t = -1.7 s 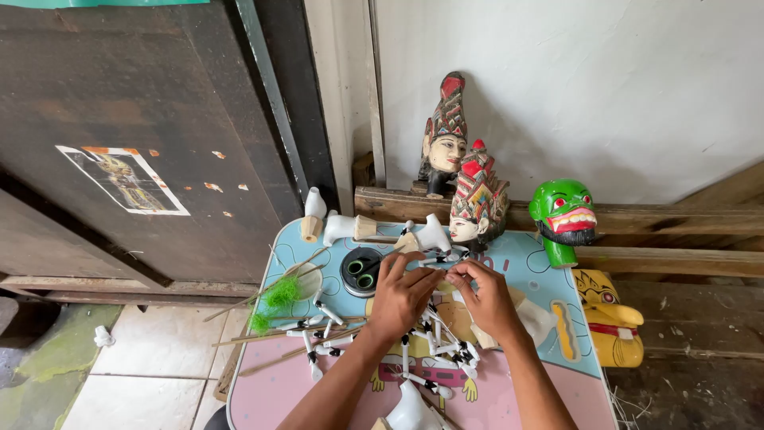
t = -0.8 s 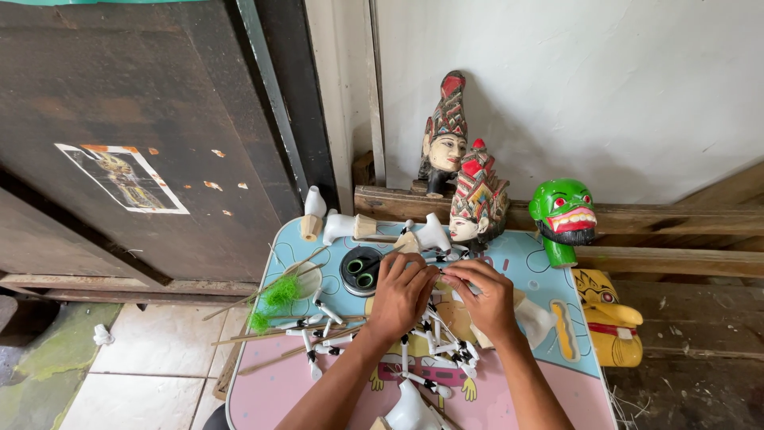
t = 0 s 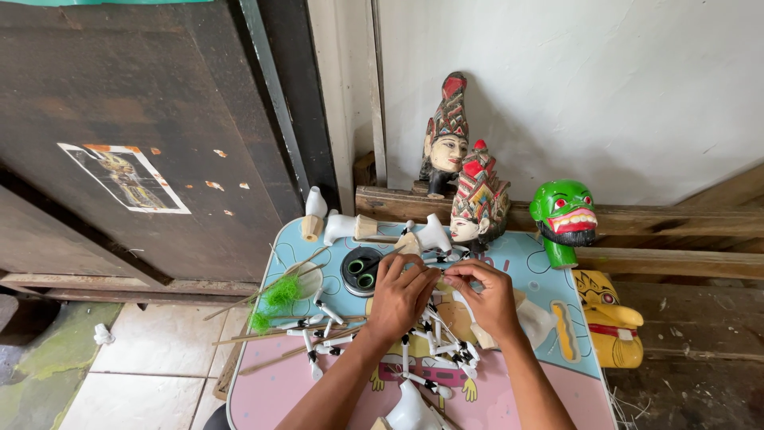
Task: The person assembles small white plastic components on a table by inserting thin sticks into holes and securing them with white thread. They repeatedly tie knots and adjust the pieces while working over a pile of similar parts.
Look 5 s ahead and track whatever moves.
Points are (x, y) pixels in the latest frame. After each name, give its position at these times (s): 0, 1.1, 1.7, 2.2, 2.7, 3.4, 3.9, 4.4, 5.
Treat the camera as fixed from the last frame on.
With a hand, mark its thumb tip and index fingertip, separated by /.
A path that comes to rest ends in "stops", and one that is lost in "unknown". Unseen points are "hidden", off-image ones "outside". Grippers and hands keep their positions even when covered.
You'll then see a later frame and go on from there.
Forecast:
white puppet torso with wooden base: (483, 337) (471, 304) (455, 288) stops
right hand: (447, 277)/(445, 275) (458, 304)/(467, 291) (443, 284)/(452, 269) stops

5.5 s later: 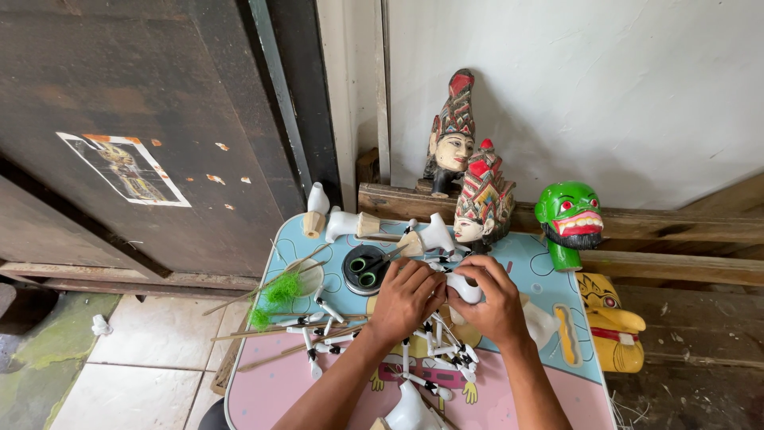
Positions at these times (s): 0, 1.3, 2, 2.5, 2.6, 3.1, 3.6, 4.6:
white puppet torso with wooden base: (463, 289) (464, 288) (467, 287) (465, 287) (465, 287) (464, 286) (462, 281) (457, 273)

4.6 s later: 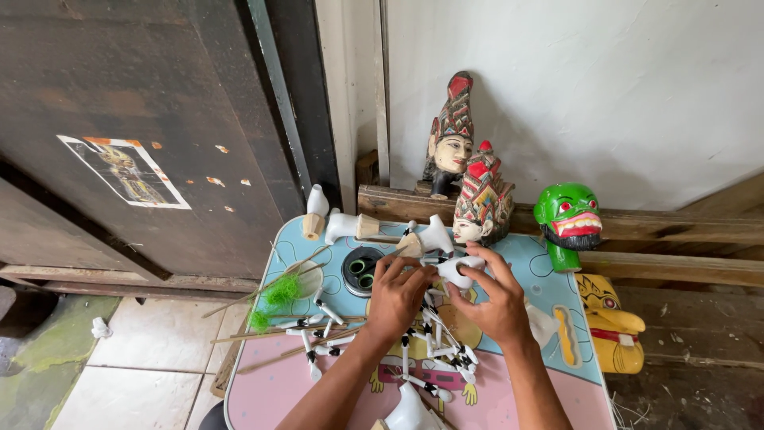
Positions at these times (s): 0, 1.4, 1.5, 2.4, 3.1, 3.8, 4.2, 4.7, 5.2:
right hand: (448, 280)/(462, 272) (466, 265)/(466, 270) (468, 263)/(467, 268) (477, 259)/(475, 262) (474, 260)/(472, 263) (495, 257)/(484, 256) (469, 273)/(471, 266) (472, 280)/(477, 276) (488, 258)/(489, 259)

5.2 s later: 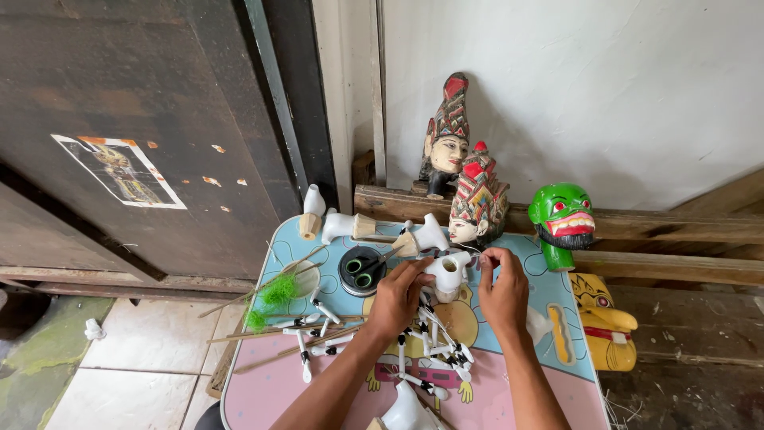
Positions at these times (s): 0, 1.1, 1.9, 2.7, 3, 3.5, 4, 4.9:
needle with white thread: (476, 258) hidden (469, 265) (484, 249) (484, 257) (487, 261) (492, 260) (497, 254)
right hand: (485, 258)/(485, 259) (509, 263)/(496, 256) (473, 268)/(477, 270) (486, 263)/(483, 257) (489, 259)/(500, 254) (495, 261)/(495, 256) (487, 261)/(488, 256) (500, 258)/(495, 252)

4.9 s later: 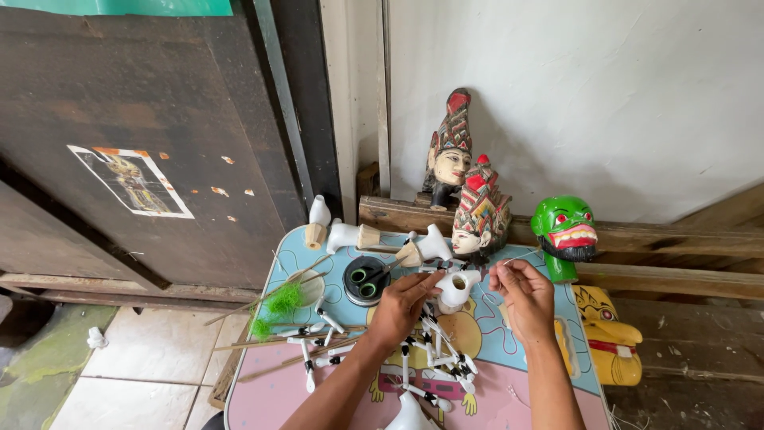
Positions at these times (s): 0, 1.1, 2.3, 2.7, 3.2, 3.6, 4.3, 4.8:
needle with white thread: (501, 264) (492, 273) (473, 279) hidden hidden hidden (454, 274) (445, 281)
left hand: (431, 286)/(444, 266) (434, 287)/(444, 268) (440, 290)/(448, 270) (441, 291)/(448, 272) (431, 286)/(440, 276) (427, 281)/(438, 280) (423, 272)/(426, 278) (440, 284)/(440, 289)
right hand: (504, 268)/(499, 262) (490, 277)/(487, 272) (470, 286)/(468, 275) (463, 284)/(462, 274) (465, 280)/(463, 272) (468, 281)/(463, 277) (482, 274)/(476, 274) (456, 283)/(455, 279)

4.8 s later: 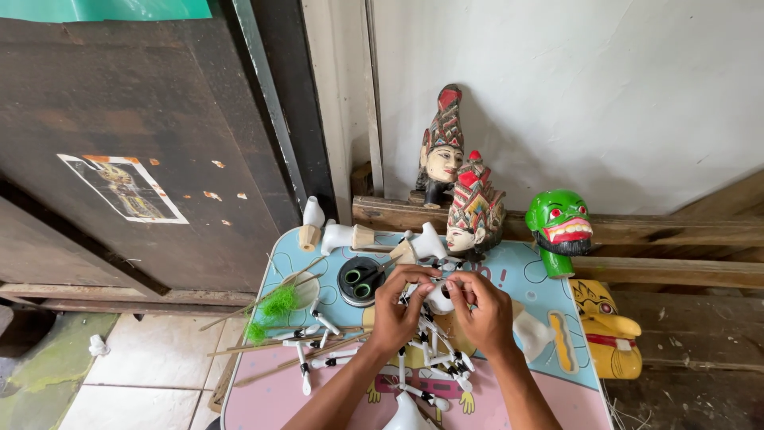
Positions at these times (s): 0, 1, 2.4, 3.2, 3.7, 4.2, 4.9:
left hand: (433, 283)/(433, 288) (416, 270)/(419, 273) (435, 289)/(434, 288) (438, 289)/(436, 286) (440, 295)/(437, 291) (442, 297)/(439, 278) (431, 294)/(443, 280)
right hand: (450, 282)/(449, 278) (465, 273)/(461, 264) (442, 297)/(442, 285) (457, 283)/(453, 276) (460, 285)/(458, 275) (454, 285)/(451, 280) (443, 293)/(444, 284)

